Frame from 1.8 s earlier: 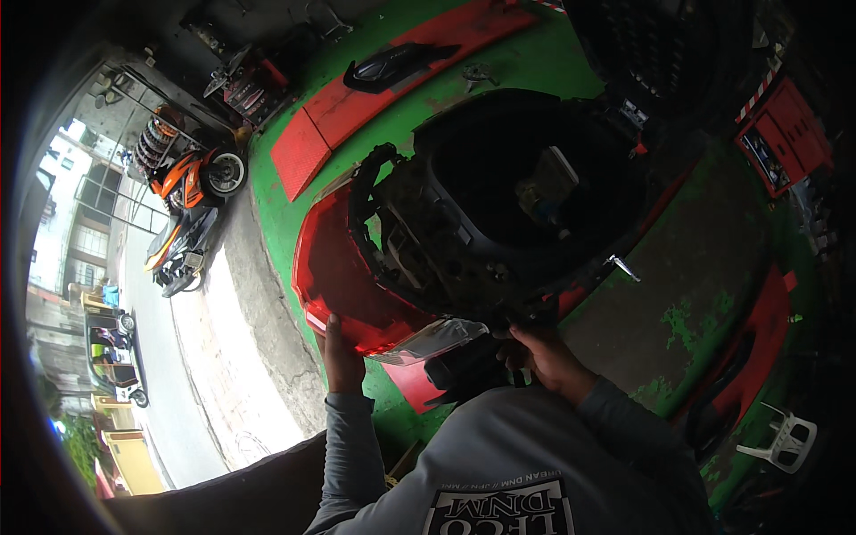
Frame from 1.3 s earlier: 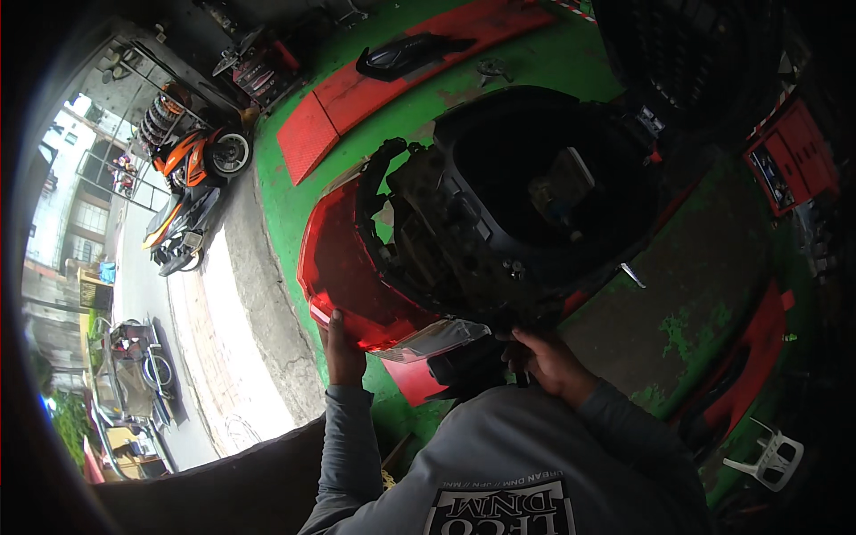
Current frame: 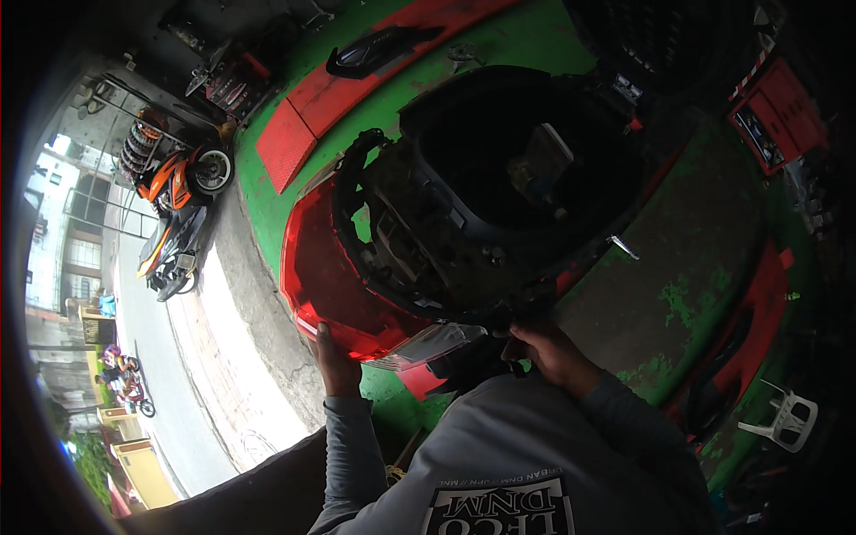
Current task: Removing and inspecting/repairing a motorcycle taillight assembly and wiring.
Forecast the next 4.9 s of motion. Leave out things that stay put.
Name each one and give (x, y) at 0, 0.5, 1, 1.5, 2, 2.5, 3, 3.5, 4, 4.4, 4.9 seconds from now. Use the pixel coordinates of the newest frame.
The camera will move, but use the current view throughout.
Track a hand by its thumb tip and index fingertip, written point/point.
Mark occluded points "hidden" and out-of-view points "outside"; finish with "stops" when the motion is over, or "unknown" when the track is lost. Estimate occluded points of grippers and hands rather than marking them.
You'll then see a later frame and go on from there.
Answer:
red taillight assembly: (329, 284) (331, 283) (327, 306) (327, 303) (328, 292) (344, 288) (348, 280) (348, 284) (351, 286) (348, 283) (343, 291)
left hand: (313, 328)/(319, 304) (312, 335)/(322, 314) (305, 358)/(320, 338) (313, 363)/(323, 341) (280, 316)/(300, 298) (299, 259)/(301, 244) (304, 252)/(303, 238) (300, 257)/(300, 238) (294, 253)/(304, 242) (289, 260)/(292, 245) (332, 328)/(339, 294)
right hand: (518, 326)/(501, 334) (515, 334)/(508, 356) (520, 345)/(512, 359) (539, 341)/(522, 339) (537, 330)/(517, 338) (537, 317)/(516, 330) (534, 312)/(516, 328) (530, 314)/(519, 327) (527, 312)/(511, 332) (527, 306)/(519, 322) (534, 298)/(524, 309)

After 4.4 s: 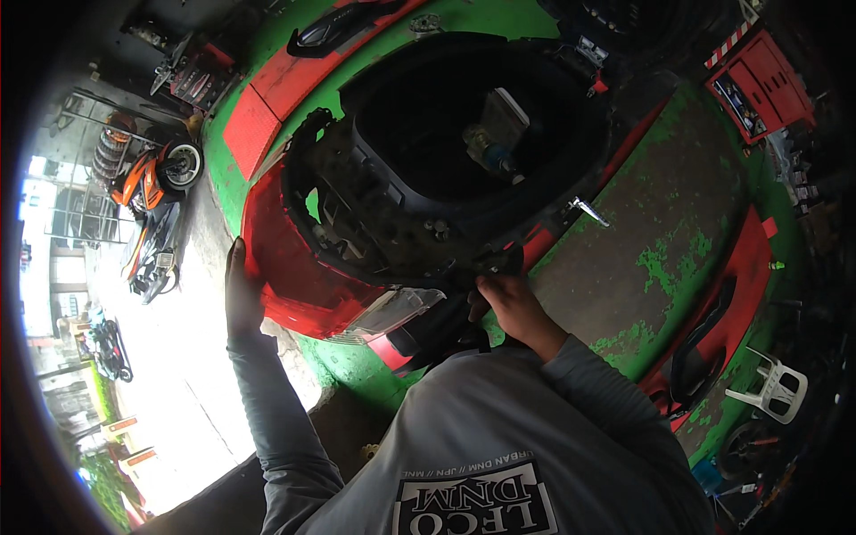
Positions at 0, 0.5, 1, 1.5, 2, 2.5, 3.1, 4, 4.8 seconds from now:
red taillight assembly: (294, 267) (290, 277) (289, 273) (292, 270) (290, 271) (291, 294) (313, 315) (313, 315) hidden
left hand: (244, 250)/(248, 233) (289, 313)/(295, 279) (311, 295)/(293, 273) (306, 292)/(320, 268) (307, 298)/(315, 270) (306, 305)/(307, 285) (387, 404)/(385, 399) (587, 475)/(590, 476) (616, 468)/(627, 462)
right hand: (482, 280)/(477, 297) (492, 271)/(483, 283) (495, 266)/(483, 277) (498, 262)/(490, 262) (491, 266)/(484, 271) (487, 270)/(482, 275) (554, 262)/(559, 278) (484, 384)/(479, 373) (457, 524)/(452, 518)

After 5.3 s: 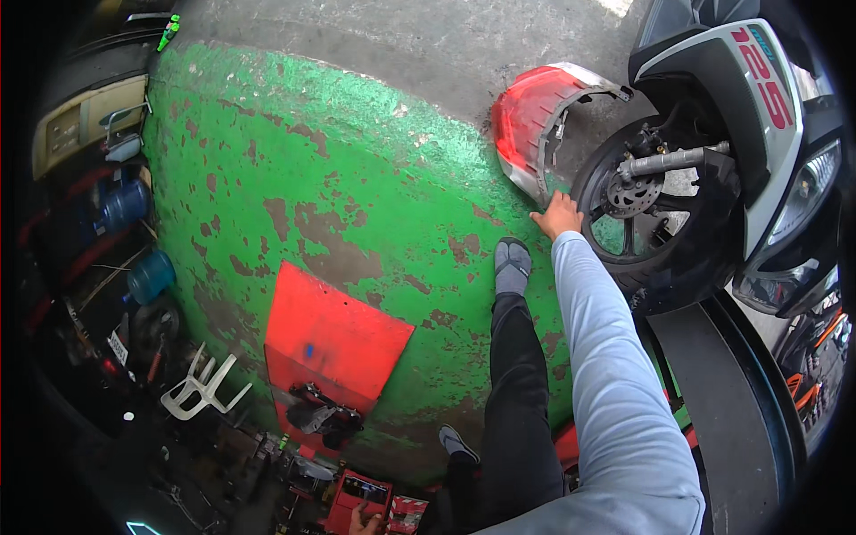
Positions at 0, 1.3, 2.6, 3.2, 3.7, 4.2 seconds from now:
red taillight assembly with black cover: (535, 120) (628, 114) (739, 123) (771, 134) (803, 197) (730, 324)
left hand: (378, 515)/(364, 504) (185, 427)/(147, 375) unknown

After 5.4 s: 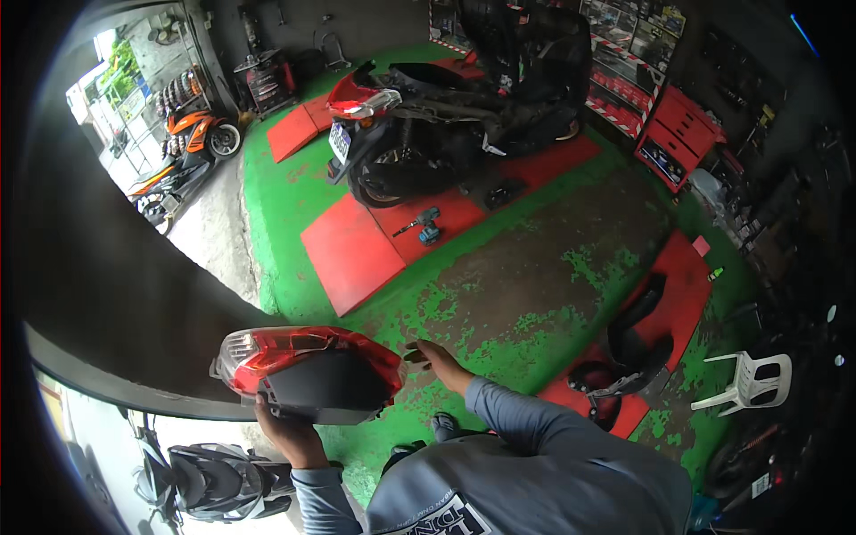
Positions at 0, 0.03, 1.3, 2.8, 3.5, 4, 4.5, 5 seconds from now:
red taillight assembly with black cover: (308, 372) (307, 366) (218, 187) (210, 143) (291, 79) (351, 51) (386, 57) (396, 52)
left hand: (256, 400)/(266, 381) (256, 394)/(267, 377) (194, 193)/(196, 199) (196, 134)/(196, 142) (281, 72)/(281, 77) (342, 43)/(342, 47) (378, 44)/(376, 48) (389, 48)/(389, 52)
right hand: (415, 345)/(403, 351) (427, 342)/(415, 348) (484, 275)/(484, 283) (325, 213)/(330, 220) (350, 176)/(348, 181) (406, 101)/(406, 105) (476, 136)/(483, 142) (488, 129)/(488, 132)

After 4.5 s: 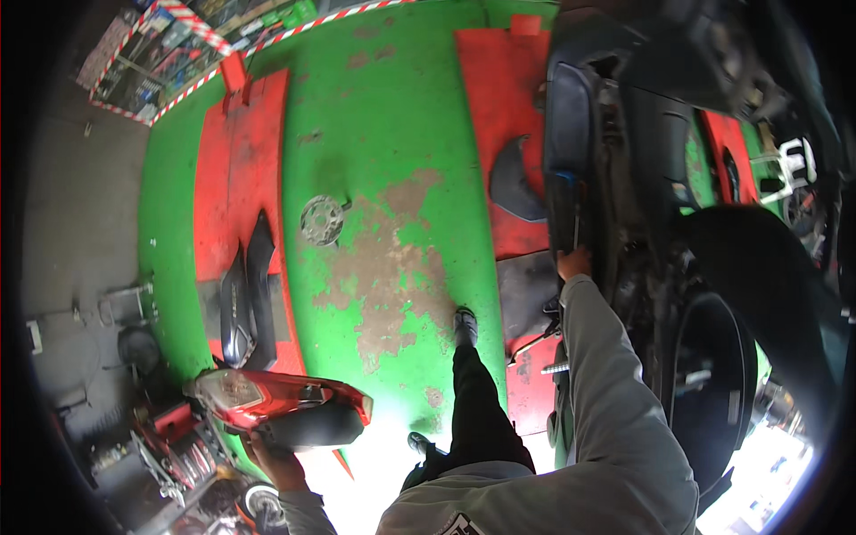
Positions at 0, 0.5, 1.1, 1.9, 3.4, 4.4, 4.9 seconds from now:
red taillight assembly with black cover: (284, 405) (297, 401) outside outside outside outside outside
long black-handled screwdriver: (578, 225) (577, 216) (280, 378) outside outside outside outside
left hand: (248, 437)/(247, 425) (297, 438)/(291, 420) outside outside outside outside outside
right hand: (561, 253)/(578, 249) (585, 235)/(581, 235) (326, 455)/(296, 411) outside outside outside outside

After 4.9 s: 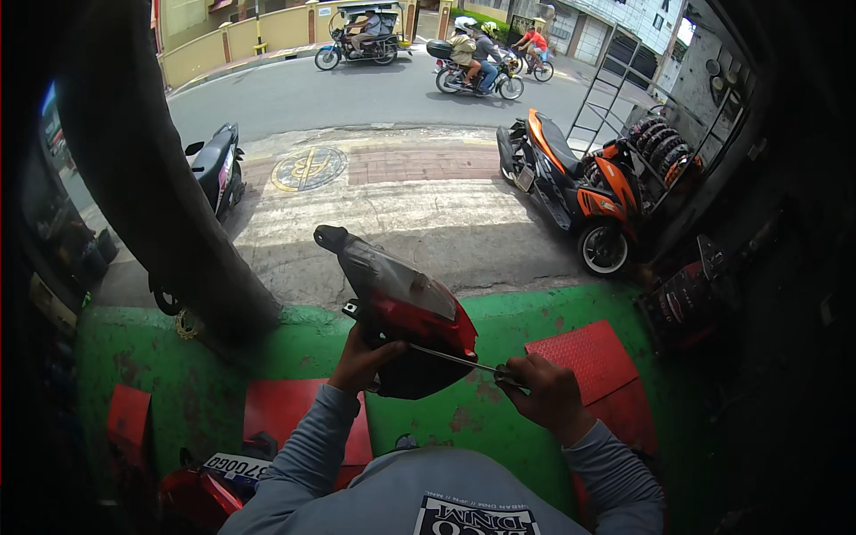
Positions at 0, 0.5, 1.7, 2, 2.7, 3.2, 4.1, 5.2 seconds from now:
red taillight assembly with black cover: (404, 314) (379, 292) (332, 279) (309, 254) (283, 248) (279, 258) (288, 270) (288, 267)
long black-handled screwdriver: (484, 368) (467, 321) (400, 263) (375, 241) (347, 231) (337, 223) (339, 245) (340, 252)
left hand: (404, 347)/(392, 308) (391, 323)/(370, 292) (351, 304)/(329, 294) (332, 279)/(309, 270) (314, 261)/(298, 262) (316, 266)/(297, 269) (321, 279)/(303, 283) (308, 282)/(289, 283)
right hand: (504, 384)/(516, 371) (489, 329)/(496, 311) (434, 255)/(418, 251) (402, 227)/(388, 226) (372, 221)/(351, 221) (352, 213)/(353, 211) (356, 228)/(343, 234) (362, 247)/(348, 246)

